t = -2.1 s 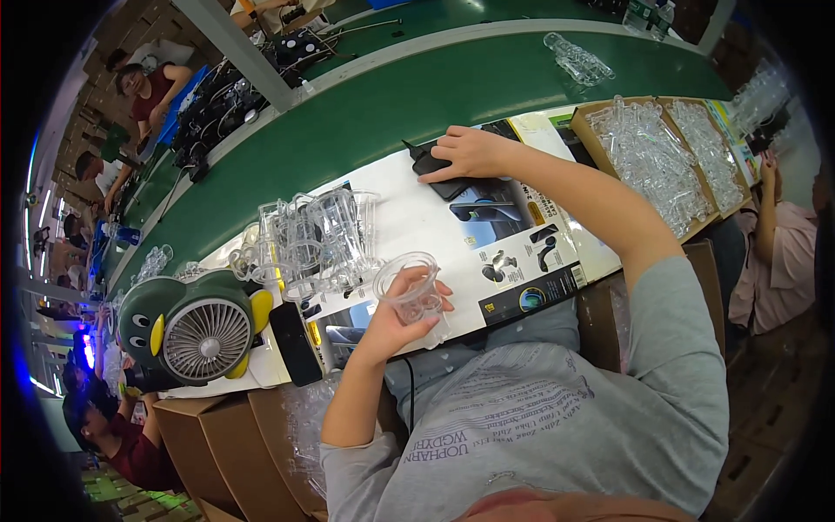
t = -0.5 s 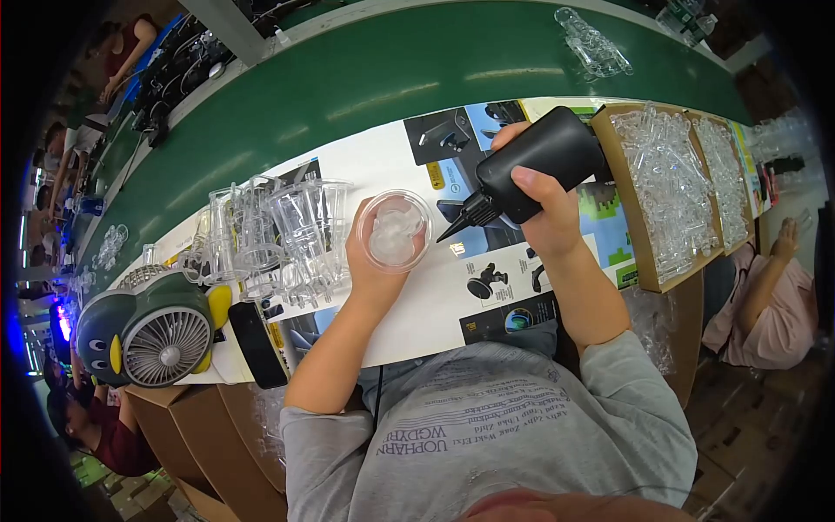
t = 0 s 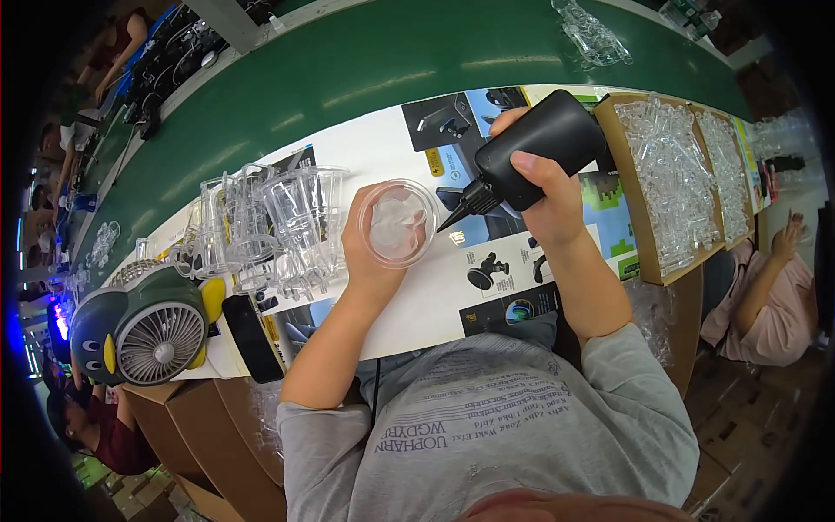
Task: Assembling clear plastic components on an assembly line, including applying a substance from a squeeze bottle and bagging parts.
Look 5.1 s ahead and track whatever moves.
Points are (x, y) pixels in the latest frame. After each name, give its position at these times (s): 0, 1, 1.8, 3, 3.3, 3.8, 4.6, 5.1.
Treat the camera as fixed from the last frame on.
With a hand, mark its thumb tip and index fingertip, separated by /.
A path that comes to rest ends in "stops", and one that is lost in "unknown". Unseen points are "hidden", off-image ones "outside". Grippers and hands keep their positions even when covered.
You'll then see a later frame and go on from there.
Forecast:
black squeeze bottle: (538, 151) (542, 147) (551, 142) (547, 131) (548, 131) (558, 130) (564, 142) (560, 149)
clear plastic flared base: (397, 223) (397, 219) (400, 208) (406, 195) (405, 203) (415, 218) (437, 271) (445, 288)
left hand: (419, 219)/(399, 188) (416, 222)/(396, 188) (420, 220)/(392, 183) (399, 209)/(376, 172) (388, 209)/(379, 175) (392, 215)/(403, 184) (420, 250)/(448, 242) (434, 267)/(458, 256)
right hand: (519, 162)/(503, 124) (521, 155)/(505, 117) (530, 143)/(515, 112) (530, 134)/(516, 103) (530, 136)/(516, 104) (542, 133)/(527, 102) (552, 155)/(533, 113) (549, 167)/(526, 120)

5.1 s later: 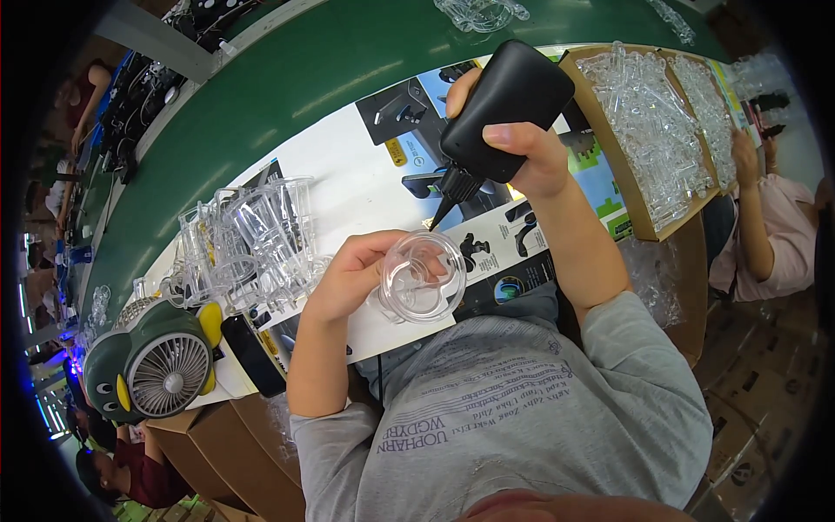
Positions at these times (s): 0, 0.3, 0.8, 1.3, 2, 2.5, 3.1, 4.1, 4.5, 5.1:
black squeeze bottle: (505, 114) (503, 117) (499, 126) (493, 129) (352, 128) (330, 140) stops
clear plastic flared base: (420, 278) (422, 284) (429, 288) (432, 290) (413, 250) (399, 200) (447, 108) (476, 65) (343, 89) (328, 117)
clear plastic rocket-shaped body: (480, 12) (480, 12) (480, 12) (480, 12) (480, 12) (480, 12) (480, 12) (392, 8) (87, 146) (119, 306)
left hand: (404, 258)/(430, 243) (410, 264)/(438, 256) (419, 258)/(445, 271) (422, 261)/(447, 270) (403, 225)/(434, 224) (363, 199)/(389, 167) (386, 192)/(380, 149) (403, 205)/(372, 155) (110, 183)/(144, 116) (78, 355)/(58, 293)
right hand: (494, 134)/(465, 91) (489, 140)/(463, 99) (485, 153)/(455, 114) (481, 154)/(447, 118) (382, 132)/(334, 113) (425, 160)/(379, 122) (426, 142)/(422, 109) (459, 85)/(460, 42) (318, 157)/(286, 89) (378, 235)/(306, 97)

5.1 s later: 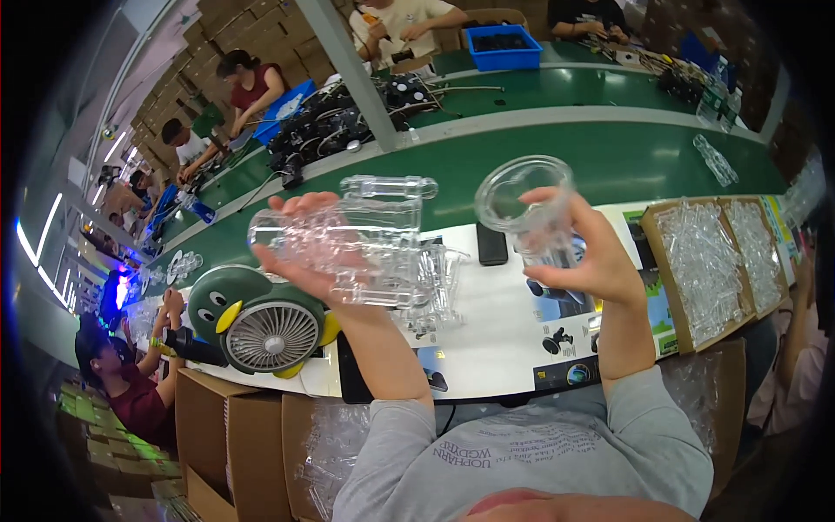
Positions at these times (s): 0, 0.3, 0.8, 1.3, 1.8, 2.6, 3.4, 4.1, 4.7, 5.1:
clear plastic flared base: (535, 215) (493, 258) (485, 272) (486, 274) (485, 277) (462, 309) (445, 337) (470, 303) (504, 242) (609, 151)
clear plastic rocket-shaped body: (355, 243) (361, 247) (377, 249) (376, 253) (372, 261) (347, 330) (348, 369) (360, 320) (509, 257) (543, 158)
left hand: (255, 249)/(274, 201) (257, 261)/(272, 199) (265, 264)/(287, 192) (262, 267)/(285, 193) (264, 286)/(280, 212) (262, 433)/(215, 319) (267, 464)/(213, 362) (288, 411)/(239, 286) (548, 295)/(505, 209) (391, 235)/(341, 171)
right hand: (538, 275)/(528, 203) (518, 301)/(496, 230) (508, 303)/(482, 240) (509, 305)/(478, 239) (505, 303)/(473, 241) (468, 328)/(448, 278) (472, 346)/(449, 322) (479, 326)/(464, 281) (490, 272)/(500, 198) (588, 151)/(601, 136)

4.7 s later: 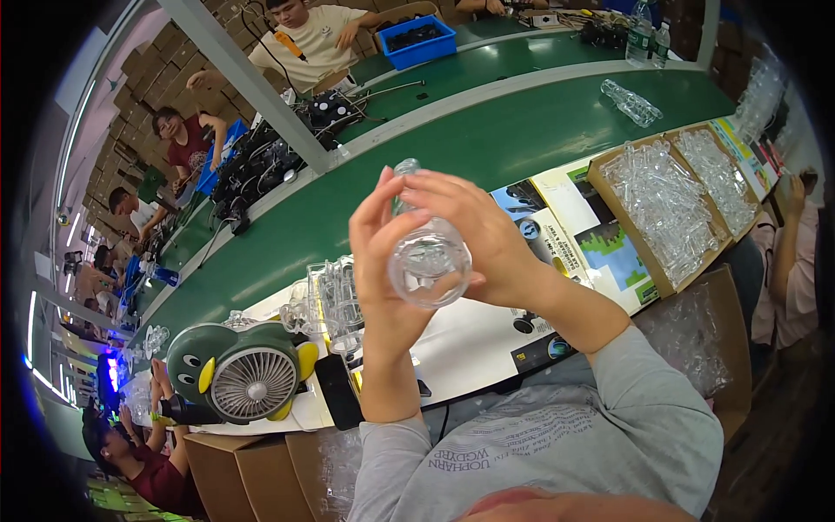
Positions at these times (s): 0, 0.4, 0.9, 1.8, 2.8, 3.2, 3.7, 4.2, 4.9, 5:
black squeeze bottle: (434, 232) (434, 232) (434, 232) (434, 232) (485, 137) (508, 144) (545, 175) (548, 194) (552, 189) (554, 190)
clear plastic flared base: (428, 241) (532, 117) (503, 130) (481, 139) hidden hidden (454, 141) stops
clear plastic rocket-shaped body: (428, 258) (462, 143) (446, 150) (425, 159) (416, 160) stops
clear plastic flared base: hidden (384, 287) (384, 287) (384, 287) (392, 211) (449, 196) (376, 228) (377, 236) (379, 248) (378, 250)
left hand: (488, 284)/(414, 210) (304, 268)/(253, 217) (251, 287)/(229, 248) (373, 266)/(364, 254) (375, 202)/(369, 192) (474, 207)/(416, 158) (419, 225)/(379, 179) unknown
right hand: (427, 274)/(410, 199) (511, 122)/(523, 104) (494, 116)/(490, 121) (464, 161)/(458, 145) (469, 147)/(478, 118) (497, 145)/(495, 129) (526, 179)/(528, 129) (530, 209)/(526, 152) (537, 196)/(530, 147) (539, 195)/(532, 144)

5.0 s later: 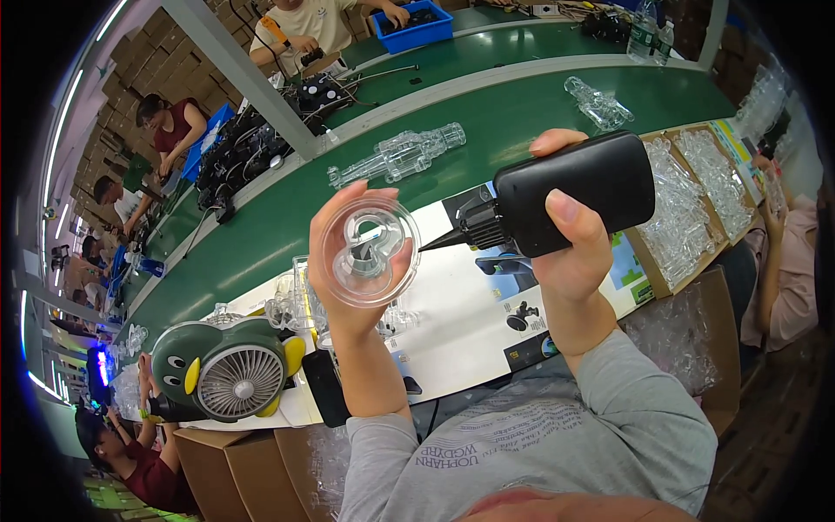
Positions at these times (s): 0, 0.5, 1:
left hand: (413, 240)/(360, 183) (410, 248)/(357, 207) (398, 264)/(346, 213)

